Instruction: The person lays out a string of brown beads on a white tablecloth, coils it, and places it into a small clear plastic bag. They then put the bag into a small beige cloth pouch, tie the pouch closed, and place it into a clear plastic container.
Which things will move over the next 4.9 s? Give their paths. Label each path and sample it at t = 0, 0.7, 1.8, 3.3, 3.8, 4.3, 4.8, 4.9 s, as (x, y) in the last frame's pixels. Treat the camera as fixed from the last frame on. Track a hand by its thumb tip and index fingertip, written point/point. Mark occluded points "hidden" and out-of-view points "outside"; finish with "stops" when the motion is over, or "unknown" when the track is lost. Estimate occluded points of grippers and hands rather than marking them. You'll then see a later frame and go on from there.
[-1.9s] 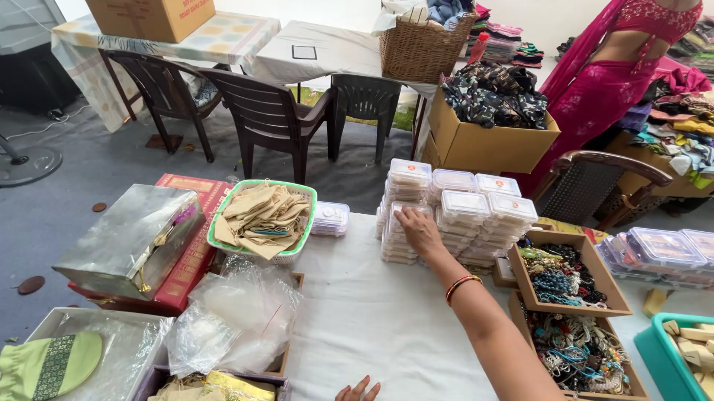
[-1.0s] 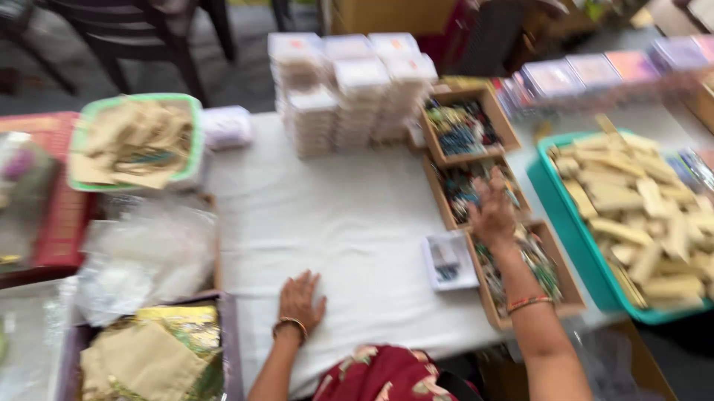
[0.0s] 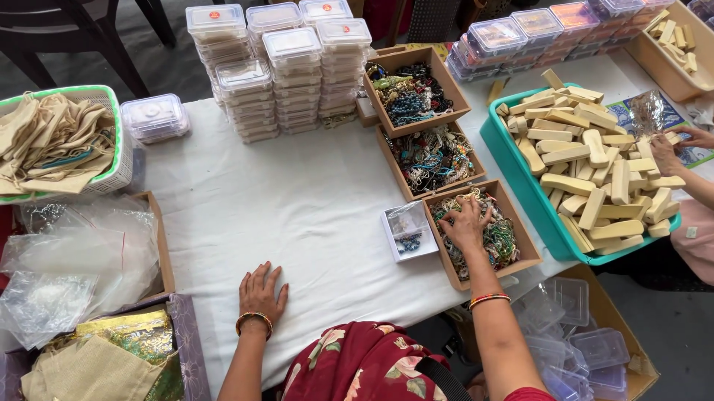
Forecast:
brown bead necklace with gold pendant: hidden hidden (361, 210) (308, 245) (312, 242) (295, 244) stops
left hand: (285, 286)/(276, 267) (286, 286)/(277, 268) (265, 284)/(253, 266) (271, 277)/(253, 263) (277, 278)/(260, 259) (249, 268)/(233, 251) (247, 269)/(241, 260) (247, 269)/(245, 263)
right hand: (442, 226)/(443, 224) (456, 222)/(455, 219) (388, 178)/(374, 162) (347, 238)/(350, 223) (286, 265)/(283, 237) (327, 235)/(339, 209) (336, 233)/(336, 223) (338, 223)/(341, 214)

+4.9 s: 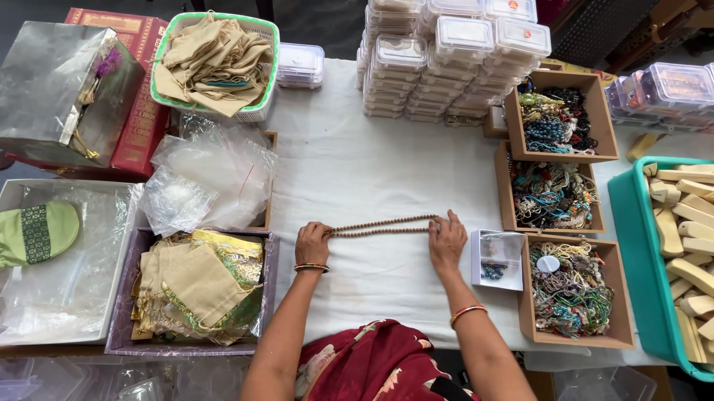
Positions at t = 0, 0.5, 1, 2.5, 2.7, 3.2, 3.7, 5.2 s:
left hand: (329, 235)/(329, 229) (308, 243)/(329, 218) (312, 239)/(327, 217) (341, 241)/(335, 214) stops
right hand: (425, 223)/(430, 216) (399, 232)/(410, 205) (345, 246)/(349, 217) (371, 239)/(379, 212) (422, 228)/(440, 210) (377, 243)/(388, 217) (345, 243)/(356, 212) (403, 233)/(397, 218)

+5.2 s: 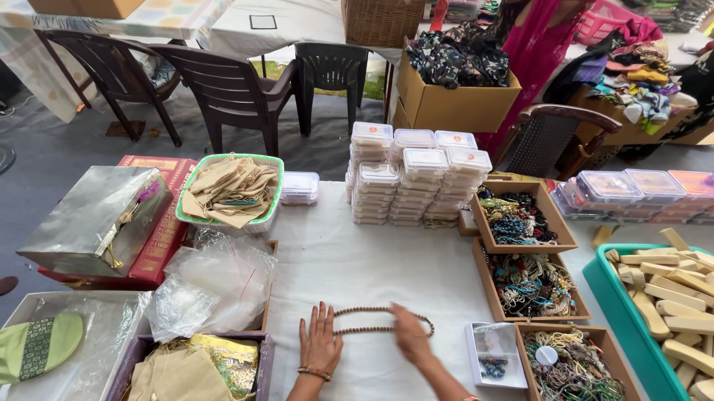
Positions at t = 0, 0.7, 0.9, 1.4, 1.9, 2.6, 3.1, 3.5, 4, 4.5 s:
brown bead necklace with gold pendant: (377, 320) (376, 327) (375, 327) (371, 325) (376, 326) (376, 329) stops
right hand: (398, 324)/(391, 308) (360, 319)/(371, 293) (350, 328)/(355, 301) (343, 340)/(342, 319) (358, 334)/(358, 312) (353, 344)/(353, 323) (359, 347)/(362, 320) (420, 333)/(430, 317) (415, 334)/(427, 315) (380, 348)/(386, 321)

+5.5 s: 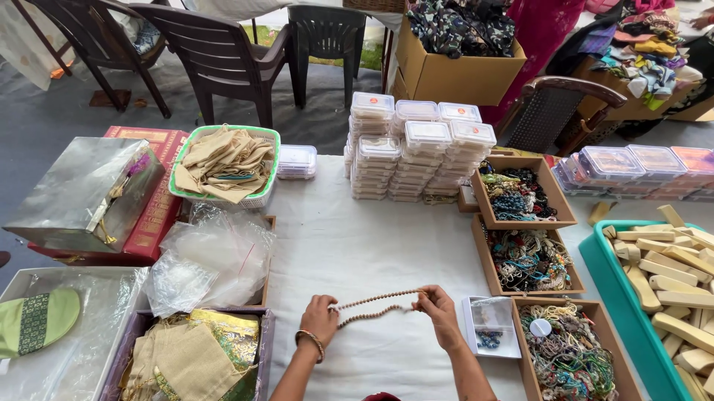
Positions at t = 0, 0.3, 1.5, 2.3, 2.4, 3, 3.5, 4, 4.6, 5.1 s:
brown bead necklace with gold pendant: (376, 305) (374, 305) (364, 289) (364, 320) (371, 317) (364, 313) (363, 306) (372, 304) stops
left hand: (338, 310)/(335, 297) (365, 297)/(367, 300) (325, 305)/(313, 280) (316, 303)/(314, 290) (338, 309)/(334, 282) (329, 311)/(311, 281) (318, 314)/(317, 282) stops
right hand: (416, 296)/(414, 294) (377, 301)/(378, 291) (378, 326)/(383, 300) (399, 298)/(403, 295) (365, 305)/(370, 286) (409, 291)/(416, 274) (404, 295)/(406, 274) (381, 305)/(384, 283) (373, 308)/(376, 286) (355, 312)/(360, 287)

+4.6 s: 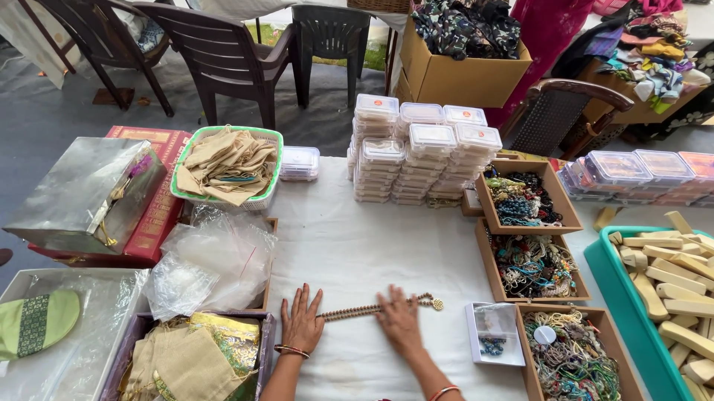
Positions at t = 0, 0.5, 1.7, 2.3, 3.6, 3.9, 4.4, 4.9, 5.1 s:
left hand: (318, 318)/(318, 289) (319, 318)/(318, 288) (316, 305)/(319, 306) (320, 296)/(308, 286) (363, 325)/(359, 312) (344, 325)/(338, 316) (338, 324)/(329, 322) (315, 305)/(307, 305) (306, 308)/(307, 295)
right hand: (373, 312)/(376, 290) (355, 316)/(360, 290) (431, 297)/(431, 292) (422, 299)/(429, 291) (406, 301)/(412, 293) (399, 306)/(408, 297) (412, 314)/(421, 311) (432, 299)/(432, 294) (424, 291)/(433, 281)

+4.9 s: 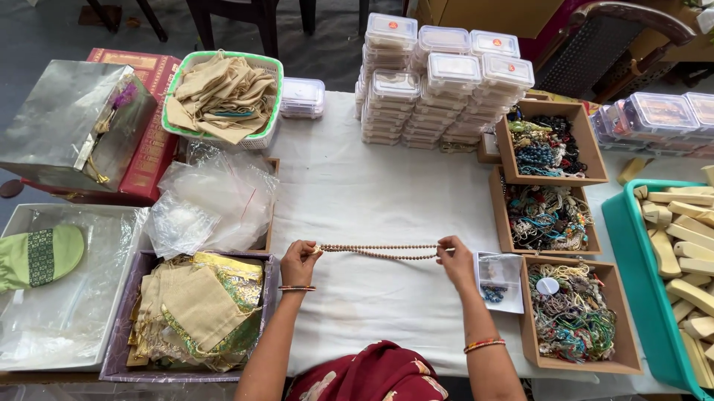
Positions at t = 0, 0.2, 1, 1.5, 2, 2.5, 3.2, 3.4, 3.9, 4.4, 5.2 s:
brown bead necklace with gold pendant: (377, 252) (378, 249) (370, 246) (372, 245) (381, 247) (368, 252) (371, 245) (375, 245) (414, 242) (412, 237) (418, 247)
left hand: (319, 249)/(311, 249) (311, 251)/(311, 238) (321, 250)/(313, 228) (325, 250)/(317, 232) (323, 255)/(324, 252) (329, 252)/(318, 229) (334, 252)/(319, 227) (335, 251)/(322, 227) (318, 251)/(322, 240) (354, 260)/(353, 240) (363, 263)/(366, 262)
right hand: (438, 248)/(438, 243) (431, 240)/(441, 231) (377, 247)/(384, 225) (418, 251)/(420, 238) (444, 244)/(442, 245) (353, 269)/(354, 241) (385, 261)/(386, 237) (417, 255)/(421, 235) (395, 248)/(399, 226) (365, 253)/(367, 231) (394, 254)/(389, 241)

